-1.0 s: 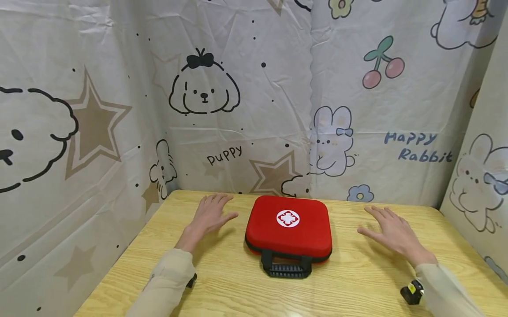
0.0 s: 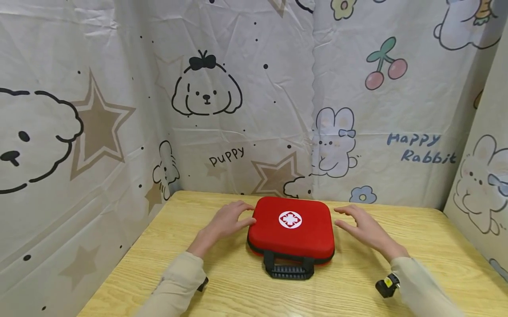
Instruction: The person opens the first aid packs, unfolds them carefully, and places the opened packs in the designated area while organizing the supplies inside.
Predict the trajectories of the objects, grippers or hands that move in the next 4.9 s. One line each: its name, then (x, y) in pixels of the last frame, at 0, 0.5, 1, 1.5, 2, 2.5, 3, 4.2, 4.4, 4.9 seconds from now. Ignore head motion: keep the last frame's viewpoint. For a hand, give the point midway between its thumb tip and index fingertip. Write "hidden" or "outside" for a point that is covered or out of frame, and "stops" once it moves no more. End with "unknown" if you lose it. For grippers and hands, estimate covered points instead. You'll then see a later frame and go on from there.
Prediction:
left hand: (255, 214) (261, 219) (260, 214) (259, 210) (276, 220) (277, 224) (272, 219) (292, 223) stops
right hand: (332, 215) (322, 218) (322, 222) (321, 231) (318, 218) (318, 220) (317, 226) (312, 225) (319, 223) (333, 230)

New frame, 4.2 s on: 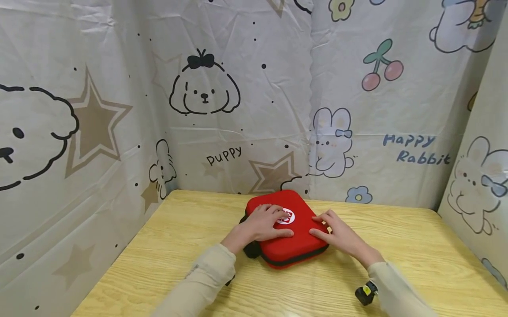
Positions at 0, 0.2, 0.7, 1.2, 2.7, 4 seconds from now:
right hand: (309, 224) (315, 222) (330, 229) (326, 236) (330, 248) (309, 258)

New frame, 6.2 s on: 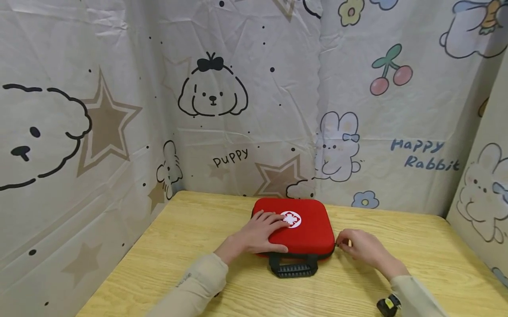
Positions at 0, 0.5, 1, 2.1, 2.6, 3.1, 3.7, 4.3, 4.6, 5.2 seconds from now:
left hand: (287, 234) (288, 234) (290, 234) (292, 232) (293, 231) (294, 230) (287, 236) (282, 238) (287, 240) (295, 241)
right hand: (336, 244) (336, 249) (333, 254) (319, 256) (313, 256) (304, 258) (309, 254) (318, 249) (319, 252) (312, 262)

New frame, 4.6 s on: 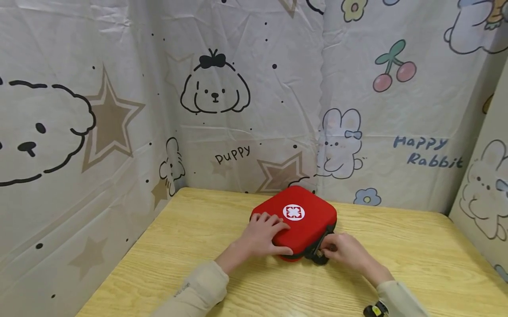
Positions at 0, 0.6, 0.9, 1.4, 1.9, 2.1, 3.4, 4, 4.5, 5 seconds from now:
right hand: (320, 249) (313, 258) (312, 260) (320, 258) (323, 258) (323, 259) (314, 261) (328, 259) (328, 259) (326, 263)

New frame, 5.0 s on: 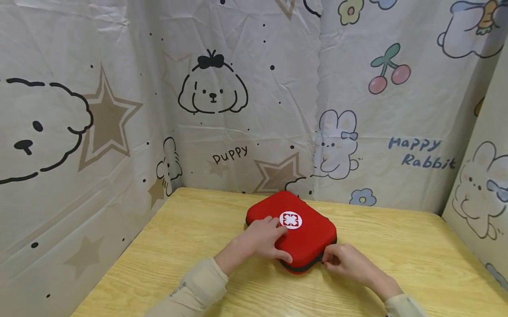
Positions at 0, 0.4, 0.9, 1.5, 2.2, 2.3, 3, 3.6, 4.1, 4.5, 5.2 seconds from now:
right hand: (322, 262) (322, 266) (322, 267) (328, 256) (320, 262) (320, 262) (316, 262) (314, 233) (309, 218) (308, 217) (313, 223)

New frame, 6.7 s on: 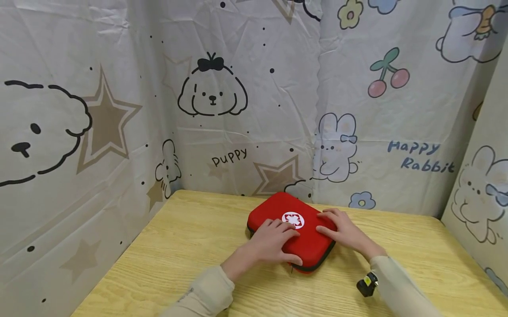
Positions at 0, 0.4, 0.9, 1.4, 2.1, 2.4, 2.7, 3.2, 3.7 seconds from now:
red first aid case: (292, 232) (293, 231) (297, 229) (300, 228) stops
left hand: (298, 246) (300, 248) (286, 241) (274, 236) (273, 235) (280, 240) (285, 243) (302, 245) (302, 245)
right hand: (314, 221) (314, 221) (318, 226) (320, 234) (325, 241) (331, 244) (334, 251) stops

